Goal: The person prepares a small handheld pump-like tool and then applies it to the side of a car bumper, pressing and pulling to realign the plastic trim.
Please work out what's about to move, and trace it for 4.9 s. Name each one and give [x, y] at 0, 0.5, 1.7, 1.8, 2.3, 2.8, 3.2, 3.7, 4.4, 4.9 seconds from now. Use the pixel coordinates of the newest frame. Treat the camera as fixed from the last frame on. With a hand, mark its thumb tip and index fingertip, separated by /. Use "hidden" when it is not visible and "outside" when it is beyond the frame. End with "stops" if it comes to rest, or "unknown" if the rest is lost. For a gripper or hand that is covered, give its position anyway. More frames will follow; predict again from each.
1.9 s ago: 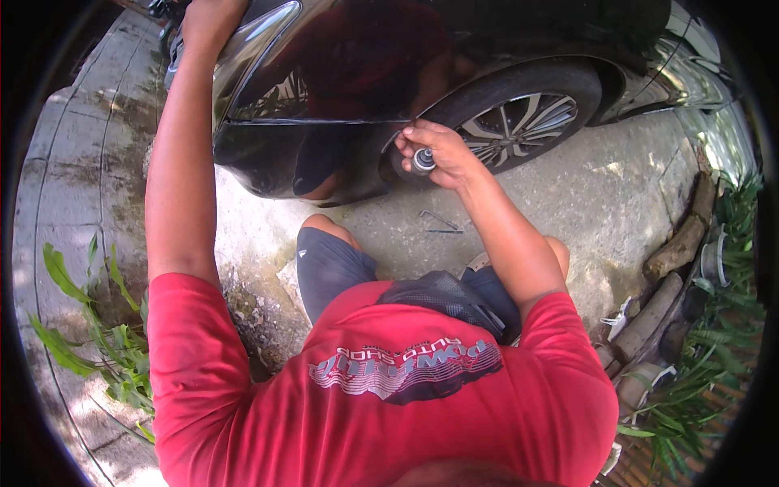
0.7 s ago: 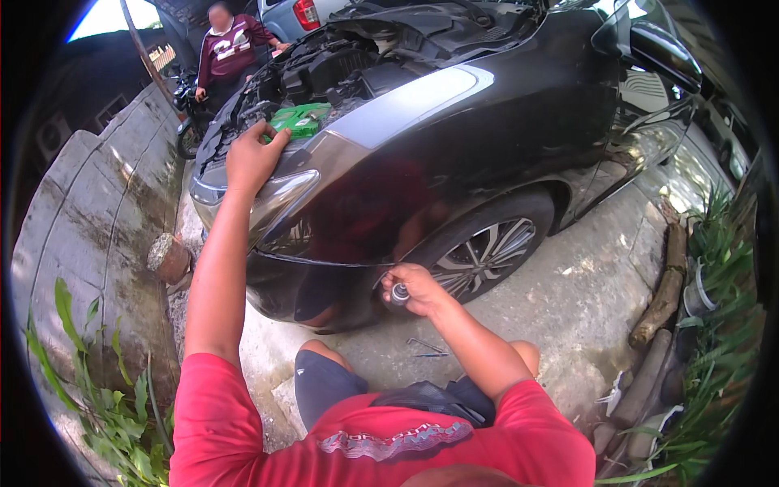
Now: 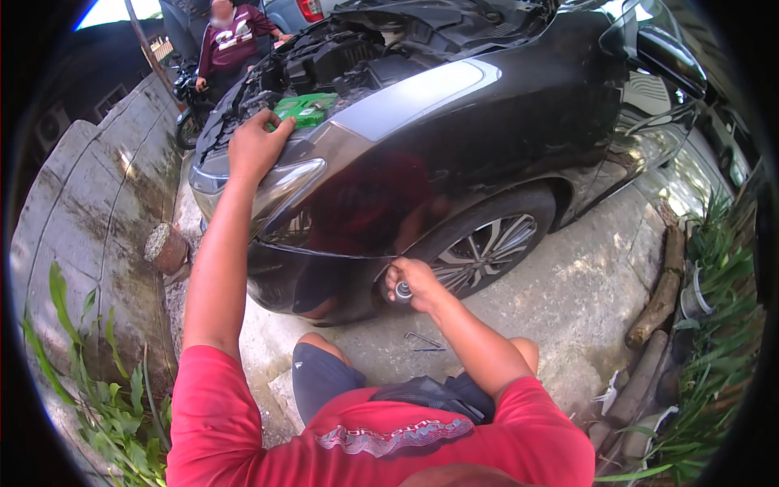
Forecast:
small metal cylindrical hand tool: [403, 290] [401, 287] [404, 288] [405, 289] [406, 288] [406, 285] [406, 287] [406, 289] [409, 293] [420, 314]
left hand: [293, 121]/[275, 128] [293, 121]/[275, 127] [293, 122]/[274, 128] [292, 122]/[274, 128] [291, 121]/[274, 127] [291, 120]/[274, 127] [292, 121]/[275, 127] [292, 121]/[274, 127] [291, 120]/[274, 127] [350, 277]/[353, 283]
right hand: [392, 263]/[395, 271] [392, 261]/[391, 265] [394, 261]/[393, 266] [394, 260]/[394, 268] [394, 260]/[394, 265] [396, 259]/[394, 266] [395, 260]/[394, 265] [394, 261]/[394, 265] [395, 269]/[395, 271] [396, 301]/[396, 299]

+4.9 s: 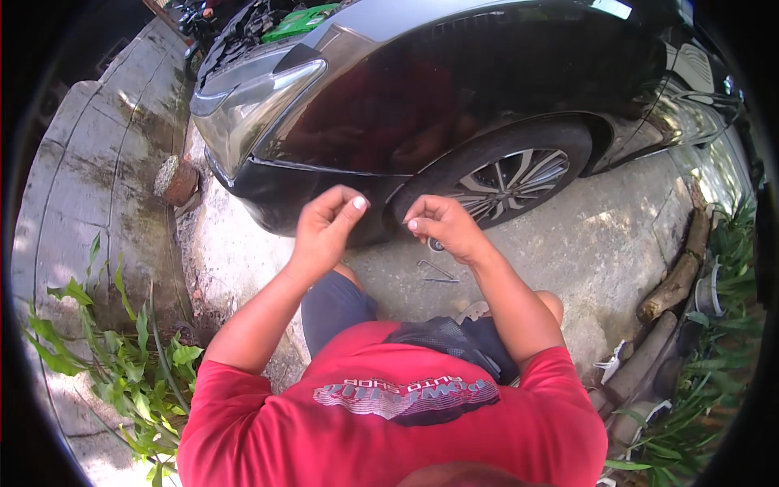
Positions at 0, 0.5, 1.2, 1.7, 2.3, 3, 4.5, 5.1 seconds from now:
small metal cylindrical hand tool: [436, 243] [429, 241] hidden hidden [431, 217] hidden [417, 242] [416, 247]
black car front bumper: [290, 200] [290, 200] [290, 200] [290, 200] [241, 228] hidden [170, 276] [148, 271]
left hand: [359, 196]/[362, 204] [383, 232]/[392, 228] [404, 235]/[395, 199] [409, 228]/[397, 191] [420, 228]/[406, 188] [416, 232]/[408, 200] [382, 214]/[381, 181] [373, 221]/[363, 191]
right hand: [411, 226]/[411, 224] [408, 214]/[406, 209] [408, 187]/[408, 191] [412, 182]/[415, 189] [427, 177]/[417, 180] [416, 175]/[414, 178] [402, 204]/[413, 208] [395, 218]/[406, 220]

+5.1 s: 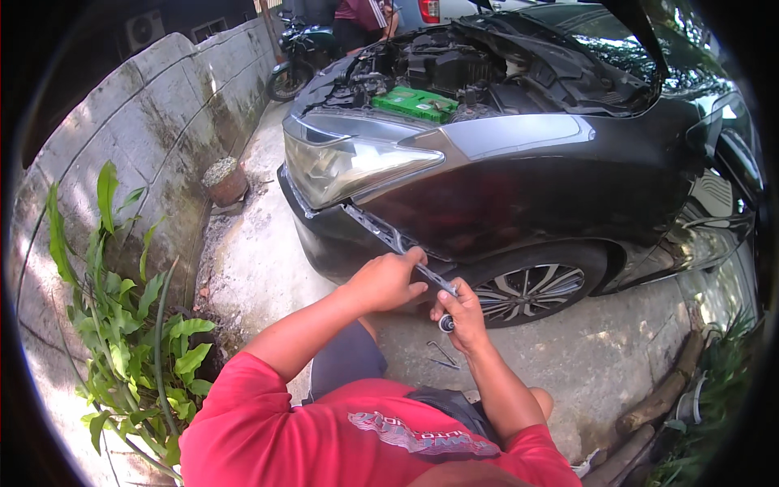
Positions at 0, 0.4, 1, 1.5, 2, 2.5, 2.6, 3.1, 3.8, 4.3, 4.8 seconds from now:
small metal cylindrical hand tool: [447, 323] [444, 324] [444, 329] [445, 328] [445, 320] [442, 324] [445, 326] [441, 330] [435, 319] [443, 326] [424, 310]
black car front bumper: [344, 250] [337, 254] [317, 244] [324, 244] [334, 246] [337, 253] [339, 252] [337, 256] [333, 248] [340, 249] [329, 240]
thin gray trim strip: [397, 239] [397, 239] [386, 228] [388, 227] [400, 234] [402, 236] [400, 235] [403, 239] [381, 223] [404, 234] hidden
left hand: [420, 292]/[420, 264] [410, 289]/[411, 258] [396, 251]/[369, 232] [404, 250]/[401, 255] [411, 260]/[422, 247] [452, 276]/[453, 257] [439, 281]/[442, 257] [421, 288]/[425, 274] [442, 252]/[431, 251] [430, 289]/[426, 277] [426, 286]/[416, 274]
right hand: [437, 294]/[444, 299] [435, 296]/[440, 299] [434, 300]/[442, 304] [437, 297]/[443, 301] [438, 289]/[445, 295] [434, 288]/[439, 291] [438, 293]/[442, 296] [433, 300]/[436, 301] [430, 285]/[428, 281] [437, 290]/[433, 288] [431, 275]/[423, 286]

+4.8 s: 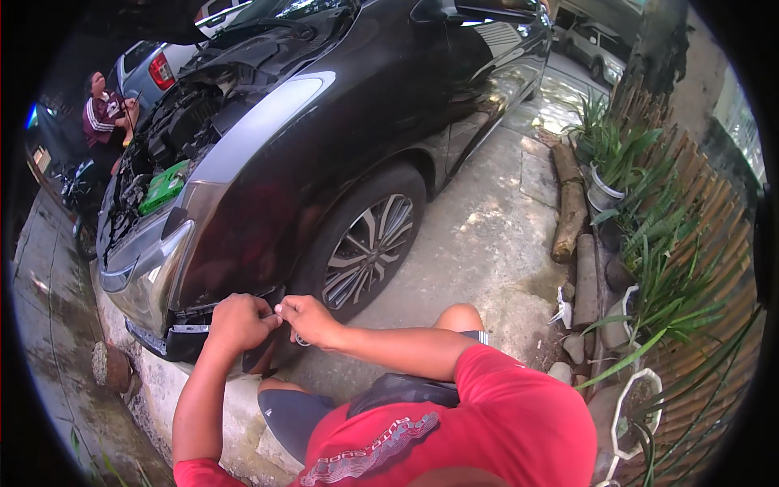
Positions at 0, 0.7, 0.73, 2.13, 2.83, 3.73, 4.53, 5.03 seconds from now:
small metal cylindrical hand tool: [298, 337] [300, 339] [301, 338] hidden hidden hidden hidden [346, 301]
black car front bumper: [192, 349] [185, 349] [186, 349] [214, 352] [210, 348] [188, 356] [203, 354] [203, 354]
left hand: [278, 321]/[265, 318] [276, 326]/[264, 321] [277, 327]/[264, 321] [103, 206]/[107, 206] [155, 189]/[150, 197] [171, 180]/[163, 189] [170, 186]/[164, 201] [165, 187]/[161, 195]
right hand: [278, 308]/[281, 321] [273, 312]/[278, 323] [272, 311]/[279, 323] [279, 313]/[281, 307] [284, 295]/[287, 294] [285, 306]/[284, 300] [311, 321]/[319, 317] [298, 280]/[287, 230]

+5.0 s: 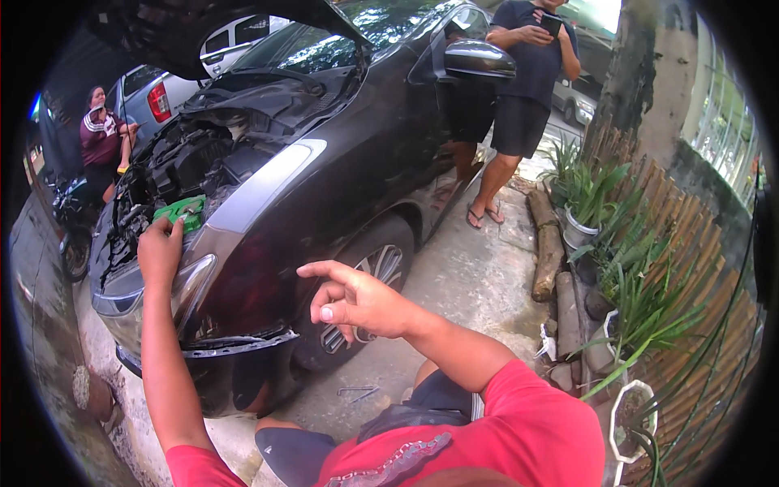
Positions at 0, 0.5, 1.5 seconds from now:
small metal cylindrical hand tool: [362, 334] [348, 327] [369, 372]
left hand: [175, 219]/[169, 227] [220, 277]/[221, 251] [194, 211]/[175, 201]
right hand: [321, 314]/[305, 271] [309, 296]/[289, 287] [351, 360]/[356, 370]

